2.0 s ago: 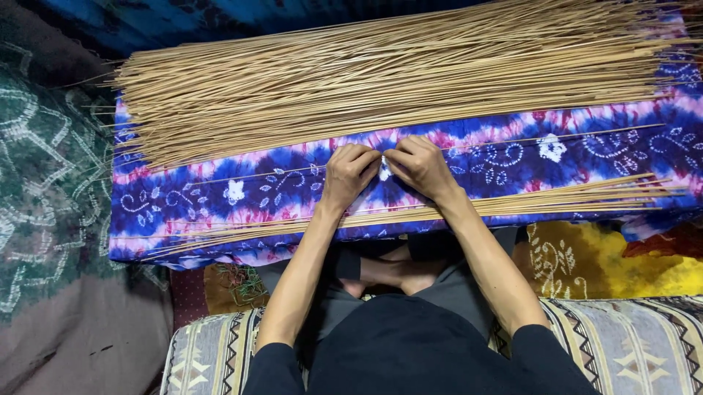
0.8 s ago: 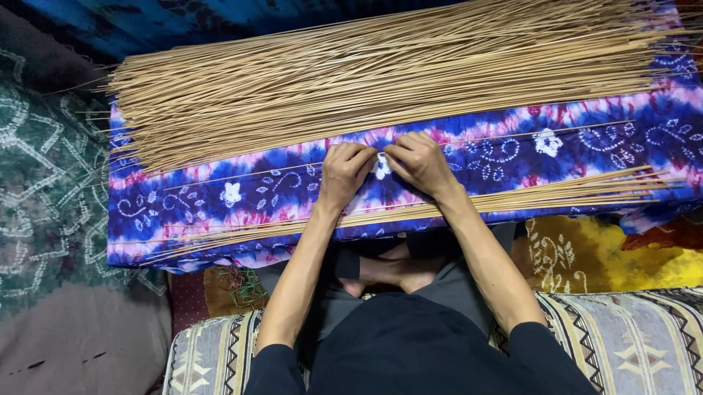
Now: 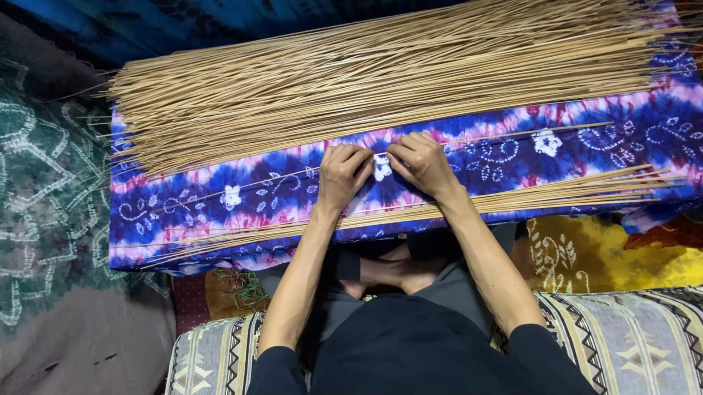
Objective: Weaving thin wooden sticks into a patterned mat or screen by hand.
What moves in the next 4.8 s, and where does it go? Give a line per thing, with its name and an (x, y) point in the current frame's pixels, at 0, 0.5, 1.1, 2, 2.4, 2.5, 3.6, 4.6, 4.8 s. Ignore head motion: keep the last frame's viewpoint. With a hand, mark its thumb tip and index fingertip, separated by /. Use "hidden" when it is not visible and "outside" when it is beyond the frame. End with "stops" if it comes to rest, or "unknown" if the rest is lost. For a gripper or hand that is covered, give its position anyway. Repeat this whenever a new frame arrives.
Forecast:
thin wooden stick: (346, 160) (338, 163) (316, 168) (281, 175) (271, 178) (265, 180) (257, 182) (251, 186) (245, 169)
right hand: (388, 153)/(391, 153) (385, 154)/(389, 156) (386, 153)/(392, 155) (383, 155)/(387, 155) (387, 155)/(392, 156) (385, 156)/(390, 157) (387, 151)/(395, 156) (387, 148)/(389, 152) (399, 144)/(401, 145)

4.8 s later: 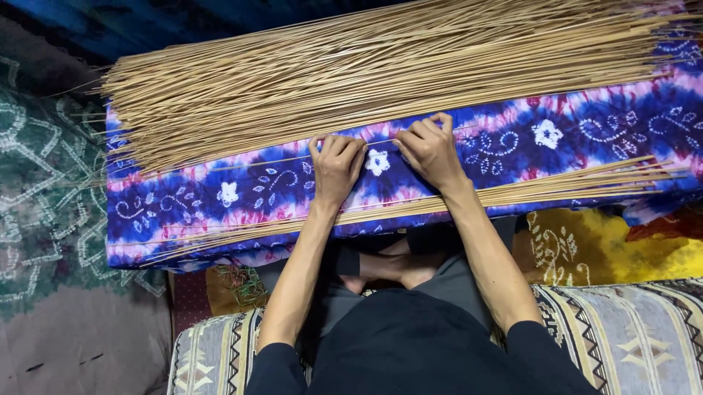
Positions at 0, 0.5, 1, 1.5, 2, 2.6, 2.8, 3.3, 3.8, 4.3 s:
thin wooden stick: (242, 166) (235, 182) (232, 189) (230, 196) (231, 192) (258, 188) (263, 188) (308, 193) (335, 216) (340, 213)
left hand: (365, 145)/(364, 146) (369, 149)/(370, 148) (371, 151)/(372, 149) (371, 151)/(371, 149) (369, 151)/(371, 150) (386, 155)/(389, 154) (393, 161)/(395, 160) (409, 183)/(412, 181) (369, 209)/(374, 207) (364, 214)/(366, 209)
right hand: (397, 138)/(400, 139) (386, 143)/(393, 146) (382, 147)/(383, 146) (389, 146)/(391, 145) (392, 144)/(393, 144) (422, 146)/(420, 145) (414, 160)/(413, 153) (430, 185)/(426, 183) (491, 192)/(484, 186) (510, 189)/(511, 189)

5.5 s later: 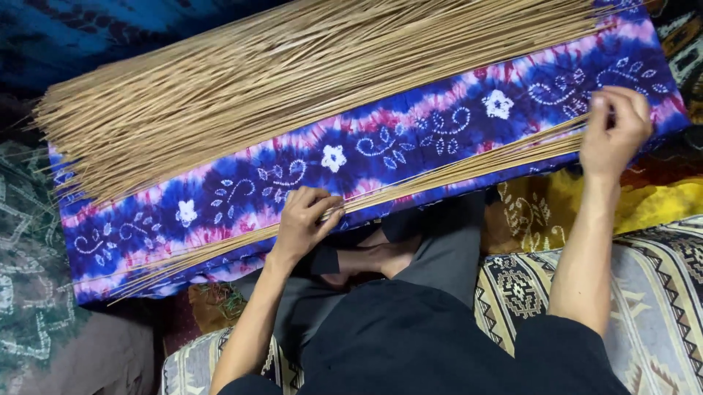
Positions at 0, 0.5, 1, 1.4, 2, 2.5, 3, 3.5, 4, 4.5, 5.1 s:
thin wooden stick: hidden hidden hidden hidden (361, 108) (298, 134) (229, 165) (204, 172) (197, 178) stops
left hand: (342, 210)/(340, 200) (433, 91)/(439, 74) (463, 70)/(461, 66) (460, 67)/(456, 65) (457, 63)/(447, 63) (354, 117)/(355, 113) (330, 134)/(332, 129) (328, 129)/(331, 123) (332, 130)/(335, 127) stops
right hand: (601, 93)/(594, 94) (499, 58)/(500, 58) (548, 59)/(545, 40) (523, 56)/(541, 34) (524, 44)/(532, 34) (409, 98)/(408, 94) (344, 129)/(344, 125) (346, 122)/(343, 121) (345, 127)/(341, 125) stops

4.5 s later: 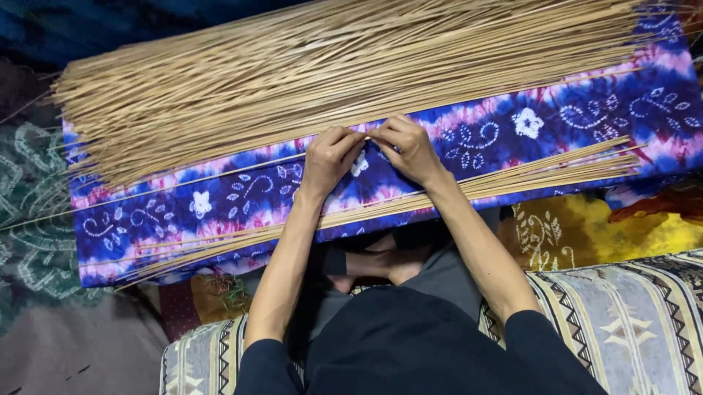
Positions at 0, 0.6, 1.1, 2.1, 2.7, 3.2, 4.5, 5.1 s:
right hand: (372, 138)/(367, 136) (372, 139)/(369, 136) (383, 135)/(382, 132) (388, 128)/(385, 125) (372, 135)/(374, 134) (376, 134)/(375, 132) (370, 137)/(371, 138) (370, 137)/(370, 136)

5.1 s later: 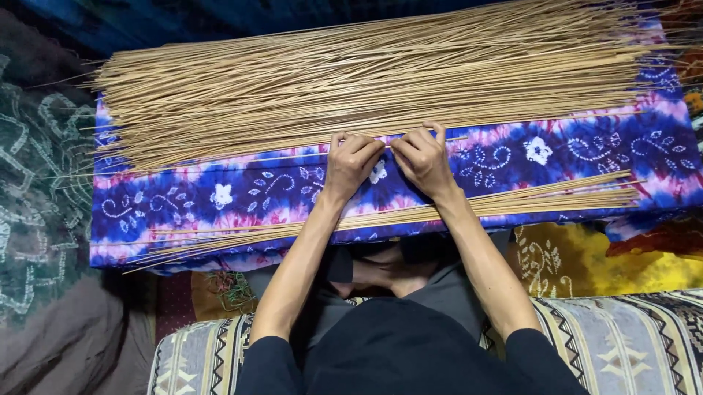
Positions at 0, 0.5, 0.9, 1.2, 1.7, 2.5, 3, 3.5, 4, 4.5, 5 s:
thin wooden stick: (255, 161) (257, 161) (259, 159) (261, 158) (268, 159) (285, 155) (299, 155) (304, 153) (306, 156) stops

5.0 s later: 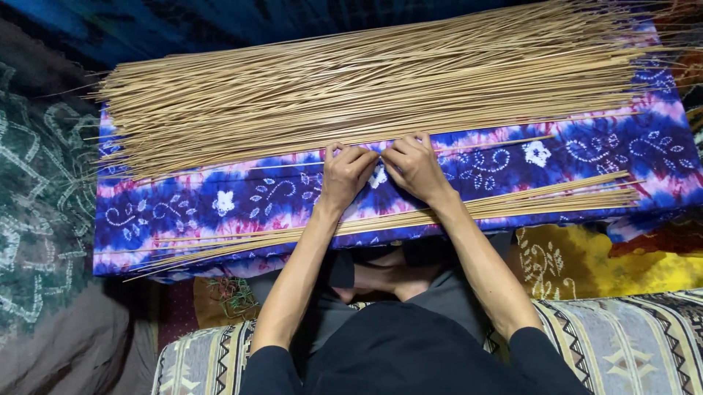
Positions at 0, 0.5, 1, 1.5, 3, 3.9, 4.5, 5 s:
thin wooden stick: (302, 163) (306, 164) (307, 166) (312, 165) (351, 160) (356, 160) (368, 158) (369, 158)

